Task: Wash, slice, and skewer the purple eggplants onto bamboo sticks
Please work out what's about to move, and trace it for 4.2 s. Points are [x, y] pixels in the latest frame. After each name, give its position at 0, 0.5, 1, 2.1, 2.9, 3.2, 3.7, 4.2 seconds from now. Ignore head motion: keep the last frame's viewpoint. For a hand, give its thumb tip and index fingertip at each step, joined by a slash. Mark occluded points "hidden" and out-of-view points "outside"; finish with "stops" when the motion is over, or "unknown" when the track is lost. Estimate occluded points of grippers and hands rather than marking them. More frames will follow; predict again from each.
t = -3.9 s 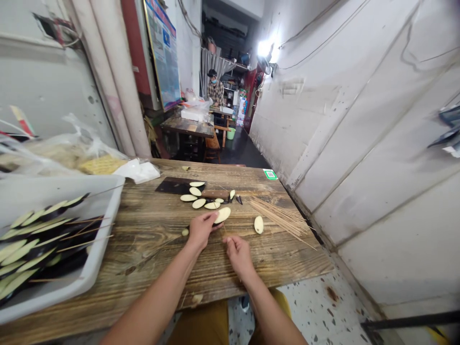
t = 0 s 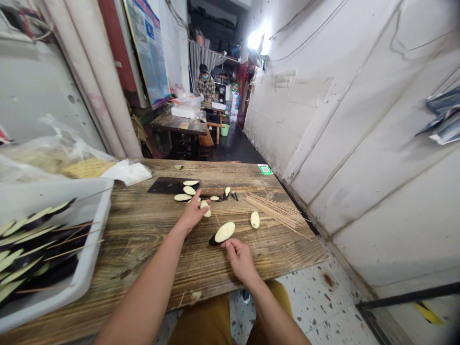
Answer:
large oval eggplant slice: [224, 233] [222, 233] [222, 233] [222, 234] [225, 232] [227, 229] [230, 225] [227, 227]
thin oval eggplant slice: [206, 208] [204, 203] [206, 202] [209, 203] [212, 207] [219, 211] [226, 217] [223, 219]
left hand: [211, 207]/[205, 191] [206, 203]/[203, 200] [204, 202]/[203, 201] [210, 203]/[206, 202] [214, 208]/[210, 207] [219, 211]/[217, 210] [216, 205]/[215, 209] [197, 207]/[193, 204]
right hand: [227, 242]/[219, 247] [226, 243]/[218, 249] [226, 243]/[218, 249] [226, 243]/[218, 250] [227, 241]/[219, 248] [227, 239]/[220, 245] [231, 235]/[223, 238] [229, 238]/[222, 243]

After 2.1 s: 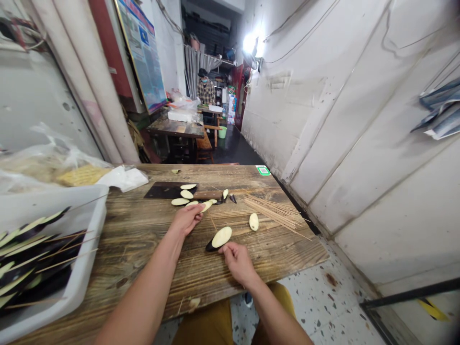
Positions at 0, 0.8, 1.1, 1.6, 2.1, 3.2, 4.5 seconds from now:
large oval eggplant slice: [221, 238] [223, 235] [225, 232] [228, 228] [225, 231] [218, 236] [220, 234]
thin oval eggplant slice: [206, 206] [210, 210] [216, 214] [223, 220] [220, 222] [210, 229] [212, 228]
small oval eggplant slice: [191, 204] [191, 204] [191, 204] [191, 204] [192, 206] [201, 203] [205, 206]
bamboo skewer: [224, 248] [226, 246] [228, 244] [231, 241] [229, 243] [221, 245] [222, 245]
left hand: [207, 206]/[203, 206] [211, 211]/[208, 210] [217, 215]/[215, 213] [214, 208]/[213, 213] [195, 211]/[191, 208] [200, 205]/[202, 203] [204, 207]/[205, 202]
right hand: [225, 247]/[216, 254] [225, 245]/[217, 252] [226, 243]/[218, 249] [230, 238]/[221, 242] [227, 241]/[220, 247] [222, 246]/[214, 253] [223, 244]/[214, 250]

